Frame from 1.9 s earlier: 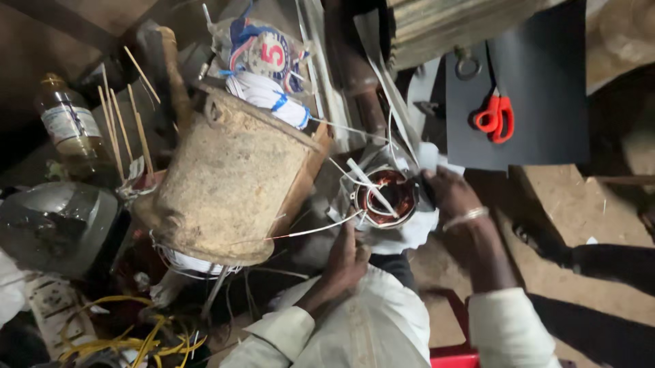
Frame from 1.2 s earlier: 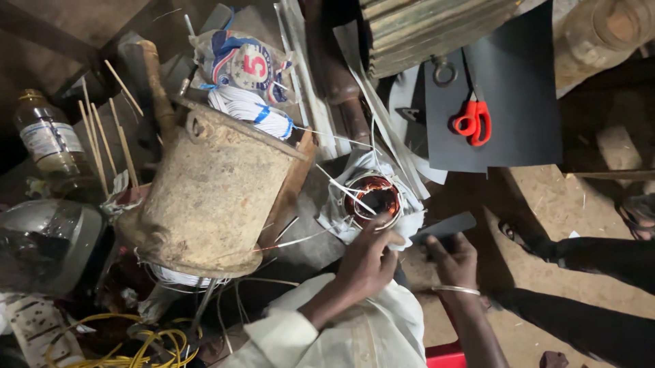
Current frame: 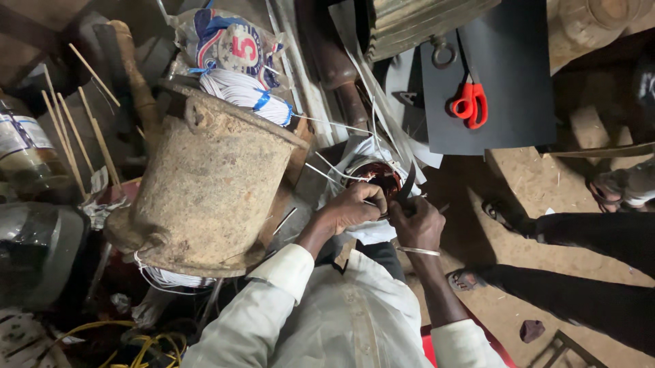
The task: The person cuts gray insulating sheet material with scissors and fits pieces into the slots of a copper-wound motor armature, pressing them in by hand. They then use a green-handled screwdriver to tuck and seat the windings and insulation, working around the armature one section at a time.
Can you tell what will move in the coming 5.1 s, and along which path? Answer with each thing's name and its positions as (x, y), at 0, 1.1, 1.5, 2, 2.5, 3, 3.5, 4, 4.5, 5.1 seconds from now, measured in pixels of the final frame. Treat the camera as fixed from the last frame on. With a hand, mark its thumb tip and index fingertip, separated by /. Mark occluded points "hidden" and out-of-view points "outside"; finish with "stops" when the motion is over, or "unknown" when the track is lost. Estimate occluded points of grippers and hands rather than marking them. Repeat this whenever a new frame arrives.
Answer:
copper-wound motor stator: (375, 186) (368, 181) (365, 180) (359, 181) (359, 181) (364, 179) (359, 179) (366, 188) (367, 191) (372, 193)
gray insulating strip: (406, 187) (374, 178) (367, 179) (358, 178) (349, 160) (345, 154) (341, 148) (343, 154) (354, 156) (352, 155)
left hand: (376, 216)/(382, 213) (354, 174)/(355, 165) (348, 178)/(354, 165) (349, 176)/(346, 169) (347, 175)/(346, 162) (353, 172)/(349, 163) (352, 178)/(348, 169) (357, 186)/(354, 176) (358, 188)/(359, 179) (363, 186)/(359, 174)
right hand: (393, 203)/(404, 208) (386, 181)/(387, 177) (380, 182)/(377, 173) (368, 165)/(365, 162) (363, 166)/(360, 157) (372, 188)/(370, 160) (353, 141)/(359, 117) (354, 144)/(360, 131) (378, 149)/(392, 142) (396, 145)/(402, 138)

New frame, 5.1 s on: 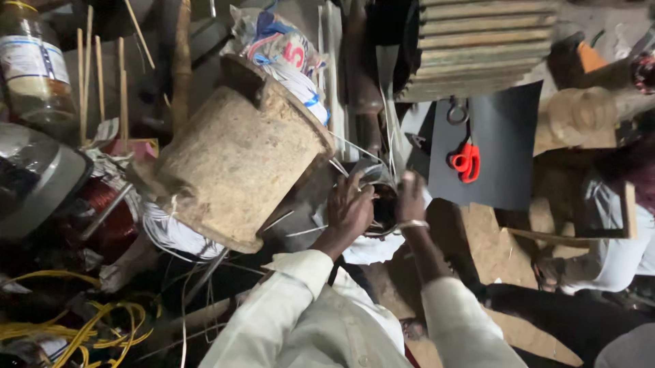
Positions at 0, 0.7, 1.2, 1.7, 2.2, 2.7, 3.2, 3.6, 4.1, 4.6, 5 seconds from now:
copper-wound motor stator: (378, 209) (372, 211) (372, 206) (368, 205) (376, 208) (375, 207) (371, 209) (370, 208) (395, 214) (379, 209) (376, 209)
white wire sleeve: hidden hidden hidden hidden hidden hidden hidden hidden hidden (320, 252) (330, 268)
left hand: (372, 200)/(372, 189) (332, 253)/(329, 245) (368, 234)/(367, 215) (365, 232)/(366, 227) (346, 244)/(344, 235) (312, 243)/(315, 246) (315, 231)/(312, 216) (350, 210)/(342, 185) (396, 236)/(369, 193) (359, 230)/(346, 217) (312, 278)/(309, 258)
right hand: (409, 172)/(411, 169) (414, 280)/(420, 271) (385, 231)/(375, 216) (392, 232)/(375, 224) (407, 240)/(400, 224) (380, 217)/(378, 202) (407, 190)/(424, 175) (409, 213)/(398, 207) (429, 204)/(410, 200) (371, 195)/(377, 194) (359, 272)/(358, 242)

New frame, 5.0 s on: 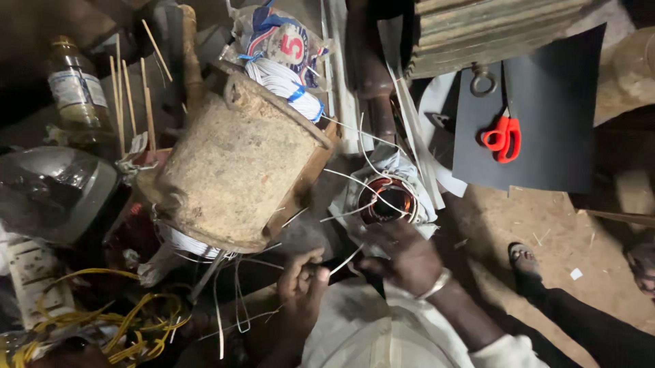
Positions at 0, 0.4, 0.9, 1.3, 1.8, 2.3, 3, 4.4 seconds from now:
white wire sleeve: (346, 262) (354, 267) (344, 212) (353, 200) (345, 203) (343, 210) (341, 205) (338, 212)
left hand: (326, 272)/(323, 253) (301, 292)/(303, 285) (331, 226)/(324, 213) (334, 207)/(354, 212) (336, 199)/(348, 192) (347, 198)/(353, 190) (342, 207)/(344, 200) (318, 178)/(310, 175)
right hand: (369, 267)/(367, 237) (352, 271)/(348, 253) (393, 244)/(395, 238) (377, 226)/(382, 228) (366, 213)/(371, 212) (379, 223)/(380, 218) (377, 213)/(378, 205) (363, 221)/(368, 213)

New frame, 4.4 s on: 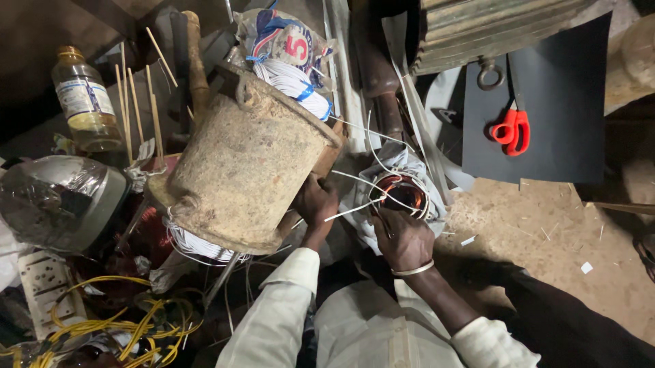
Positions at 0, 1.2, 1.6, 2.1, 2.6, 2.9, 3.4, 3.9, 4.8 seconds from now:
white wire sleeve: (350, 212) (350, 212) (346, 214) (367, 205) (357, 211) (350, 215) (359, 211) (373, 209) (383, 221)
left hand: (326, 179)/(318, 176) (330, 261)/(320, 251) (359, 230)/(356, 217) (388, 140)/(377, 130) (357, 192)/(357, 182) (337, 207)/(334, 192) (325, 198)/(325, 196) (360, 217)/(359, 214) (370, 233)/(364, 232)
right hand: (375, 221)/(379, 212) (386, 192)/(396, 172) (375, 183)/(366, 163) (442, 193)/(440, 196) (368, 203)/(366, 176) (362, 203)/(351, 196) (405, 200)/(396, 190) (405, 194)/(411, 191) (394, 224)/(402, 226)

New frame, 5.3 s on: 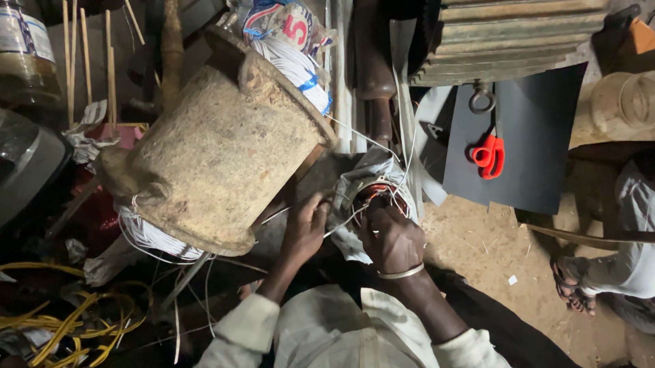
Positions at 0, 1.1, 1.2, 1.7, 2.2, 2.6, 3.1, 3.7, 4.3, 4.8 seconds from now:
white wire sleeve: (341, 225) (342, 223) (342, 223) (333, 225) (333, 225) (333, 225) (333, 225) (333, 225) (320, 243) hidden
left hand: (329, 207)/(333, 195) (326, 203)/(330, 193) (324, 204)/(329, 192) (305, 202)/(288, 185) (287, 201)/(280, 201) (284, 207)/(275, 200) (276, 204)/(269, 201) (265, 210)/(250, 207) (296, 259)/(302, 259) (314, 231)/(316, 230)
right hand: (364, 220)/(371, 221) (367, 203)/(371, 195) (366, 202)/(369, 194) (372, 210)/(371, 200) (370, 194)/(369, 184) (391, 189)/(386, 177) (389, 191)/(377, 182) (390, 195)/(376, 182) (340, 263)/(327, 234) (357, 243)/(348, 228)

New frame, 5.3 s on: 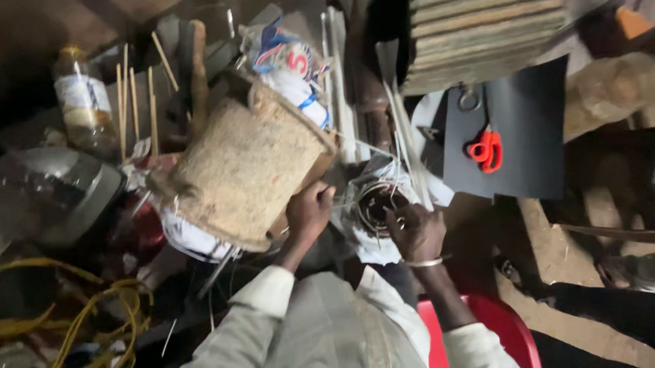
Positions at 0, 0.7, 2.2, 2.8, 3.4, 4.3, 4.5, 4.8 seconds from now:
left hand: (335, 190)/(332, 191) (343, 210)/(342, 195) (351, 216)/(371, 205) (345, 208)/(344, 201) (346, 205)/(334, 201) (349, 208)/(347, 195) (354, 207)/(348, 201) (335, 205)/(326, 193)
right hand: (388, 215)/(397, 219) (377, 218)/(379, 216) (378, 217)/(374, 217) (381, 212)/(383, 209) (369, 215)/(376, 210) (365, 210)/(369, 207) (361, 209)/(368, 205) (371, 217)/(374, 204)

